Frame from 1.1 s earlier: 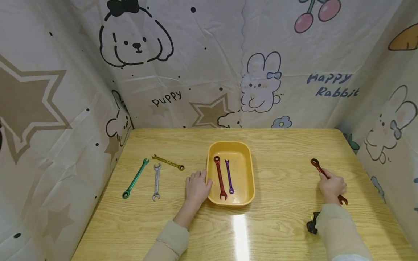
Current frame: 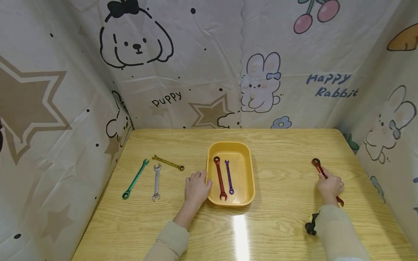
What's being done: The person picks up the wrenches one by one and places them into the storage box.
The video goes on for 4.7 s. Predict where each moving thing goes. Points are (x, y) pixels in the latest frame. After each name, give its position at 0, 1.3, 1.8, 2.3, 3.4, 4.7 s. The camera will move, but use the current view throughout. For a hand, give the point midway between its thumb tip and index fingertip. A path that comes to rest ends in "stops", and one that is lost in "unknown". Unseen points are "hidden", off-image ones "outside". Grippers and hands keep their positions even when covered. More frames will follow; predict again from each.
red combination wrench: (327, 181) (313, 168) (305, 163) (293, 159) (268, 157) (246, 162)
right hand: (319, 169) (305, 157) (296, 153) (285, 149) (260, 148) (240, 152)

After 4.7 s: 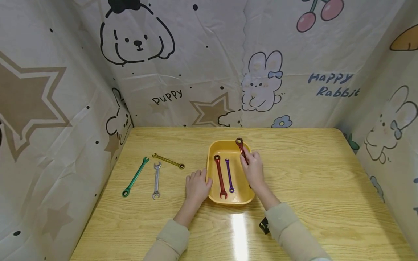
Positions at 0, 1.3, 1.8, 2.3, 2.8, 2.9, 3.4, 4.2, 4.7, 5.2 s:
red combination wrench: (247, 161) (236, 171) (235, 173) (235, 175) stops
right hand: (240, 151) (232, 159) (232, 160) (232, 164) (232, 165) (232, 165) (232, 165) (232, 165) (230, 165) (236, 163)

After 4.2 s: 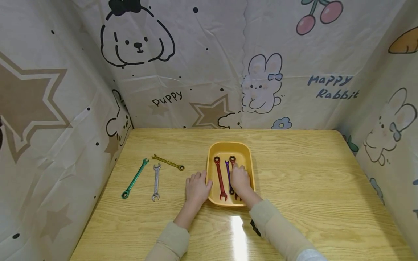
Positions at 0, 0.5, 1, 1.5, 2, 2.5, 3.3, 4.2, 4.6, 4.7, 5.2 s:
left hand: (208, 174) (208, 173) (208, 174) (208, 173) (208, 174) (208, 174) (208, 174) (182, 167) (166, 167) (163, 167) (151, 168)
right hand: (232, 166) (229, 167) (235, 165) (244, 165) (248, 166) stops

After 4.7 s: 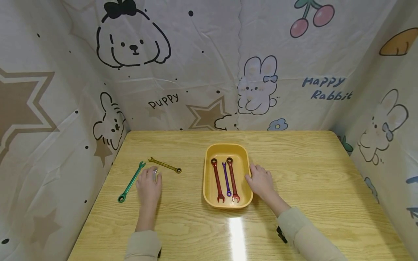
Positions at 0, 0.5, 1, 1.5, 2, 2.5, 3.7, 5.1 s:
left hand: (160, 169) (147, 171) (141, 173) (139, 173) (140, 173) stops

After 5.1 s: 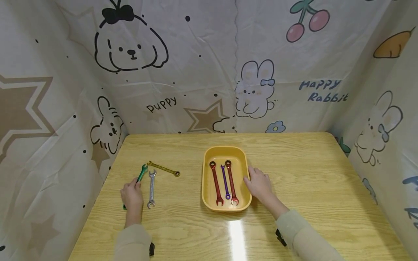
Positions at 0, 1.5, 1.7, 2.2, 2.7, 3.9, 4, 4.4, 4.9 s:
green combination wrench: (137, 186) (169, 171) (174, 171) (183, 172) (191, 170) (212, 168) (214, 168) (221, 167) (224, 171)
left hand: (140, 178) (172, 166) (176, 166) (187, 167) (194, 165) (215, 162) (217, 162) (223, 162) (226, 166)

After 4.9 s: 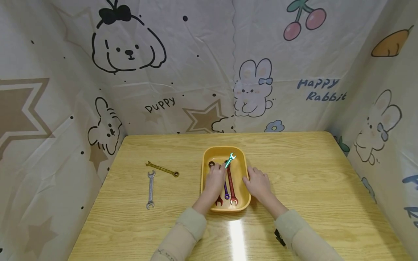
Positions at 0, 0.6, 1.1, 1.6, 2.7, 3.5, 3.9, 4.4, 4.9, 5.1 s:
left hand: (225, 166) (226, 168) (225, 171) (224, 172) (225, 174) (222, 169) (217, 168) (203, 167) (189, 168) (182, 168)

